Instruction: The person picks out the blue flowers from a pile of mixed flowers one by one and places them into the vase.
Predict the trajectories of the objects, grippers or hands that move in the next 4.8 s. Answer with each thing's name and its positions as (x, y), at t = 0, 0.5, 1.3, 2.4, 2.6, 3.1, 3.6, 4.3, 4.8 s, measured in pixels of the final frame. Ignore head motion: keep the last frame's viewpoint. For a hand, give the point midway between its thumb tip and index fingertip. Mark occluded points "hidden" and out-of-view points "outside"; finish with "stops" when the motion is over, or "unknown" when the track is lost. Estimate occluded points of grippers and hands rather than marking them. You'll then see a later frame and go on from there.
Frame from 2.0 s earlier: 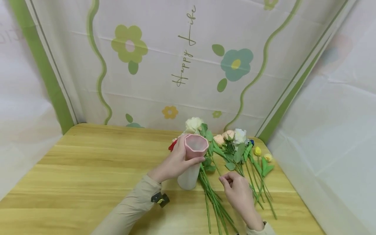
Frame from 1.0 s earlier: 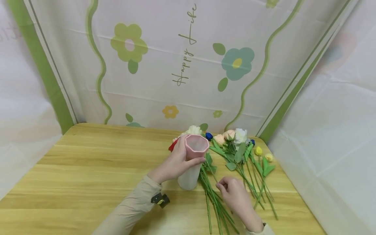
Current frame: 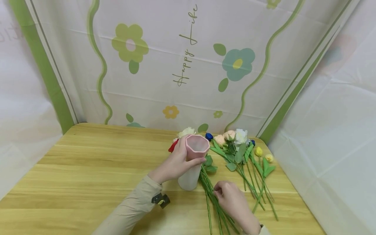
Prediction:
white iris flower: (241, 138) (241, 138) (241, 138) (241, 138) (242, 138) (242, 138) (245, 138) (249, 126) (236, 121)
right hand: (213, 195) (213, 196) (255, 181) (269, 188) (269, 189) (273, 188) (270, 185) (271, 177) (261, 175)

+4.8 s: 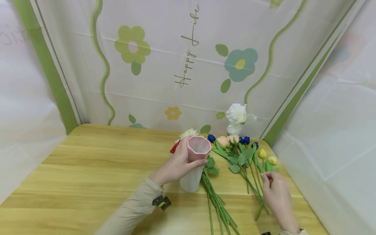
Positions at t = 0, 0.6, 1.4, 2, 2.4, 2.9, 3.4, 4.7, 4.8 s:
white iris flower: (239, 122) (211, 122) (186, 132) (184, 136) (181, 137) stops
right hand: (264, 178) (241, 182) (224, 191) (226, 193) (223, 196) (220, 199) (231, 191) (254, 191) (255, 192)

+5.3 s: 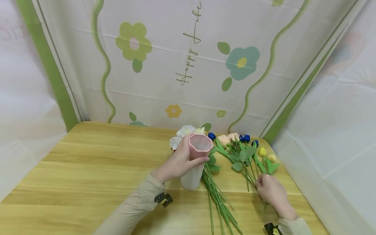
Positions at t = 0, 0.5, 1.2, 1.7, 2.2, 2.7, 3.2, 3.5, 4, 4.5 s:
peach rose with leafy stem: (236, 155) (238, 155) (242, 149) (243, 148) (241, 148) (237, 148) (227, 150) (224, 150) (222, 149) (218, 149)
right hand: (258, 188) (260, 188) (259, 181) (261, 177) (261, 177) (256, 178) (247, 181) (244, 183) (241, 182) (235, 182)

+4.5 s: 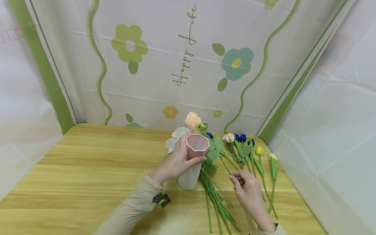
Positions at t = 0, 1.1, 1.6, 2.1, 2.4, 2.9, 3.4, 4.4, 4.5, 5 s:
peach rose with leafy stem: (214, 148) (208, 157) stops
pale pink rosebud with stem: (240, 153) (240, 153) (240, 153) (240, 153) (240, 153) (240, 153) (241, 155) (248, 141) (252, 141) (252, 136)
right hand: (231, 180) (220, 189) (221, 188) (234, 181) (245, 182) (250, 187) (255, 191) (263, 175) (266, 174) (268, 172)

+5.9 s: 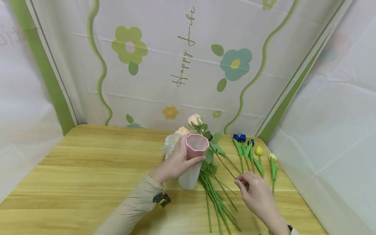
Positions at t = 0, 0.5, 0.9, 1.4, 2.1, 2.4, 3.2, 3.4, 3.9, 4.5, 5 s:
pale pink rosebud with stem: (213, 146) (207, 148) (206, 154) (204, 164) stops
right hand: (237, 185) (230, 180) (226, 180) (215, 183) (215, 186) (215, 186) (226, 174) (231, 171) (241, 170) (245, 176) (246, 177)

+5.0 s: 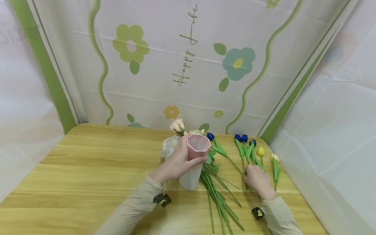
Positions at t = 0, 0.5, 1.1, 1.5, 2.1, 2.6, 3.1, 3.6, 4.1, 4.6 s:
blue tulip: (226, 155) (225, 154) (221, 147) (227, 138) (224, 131) (212, 134) (204, 141) (202, 141) stops
left hand: (200, 147) (200, 147) (200, 147) (200, 147) (197, 139) (204, 149) (214, 162) stops
right hand: (248, 178) (251, 178) (244, 170) (252, 165) (249, 164) (236, 171) (227, 177) (226, 178) stops

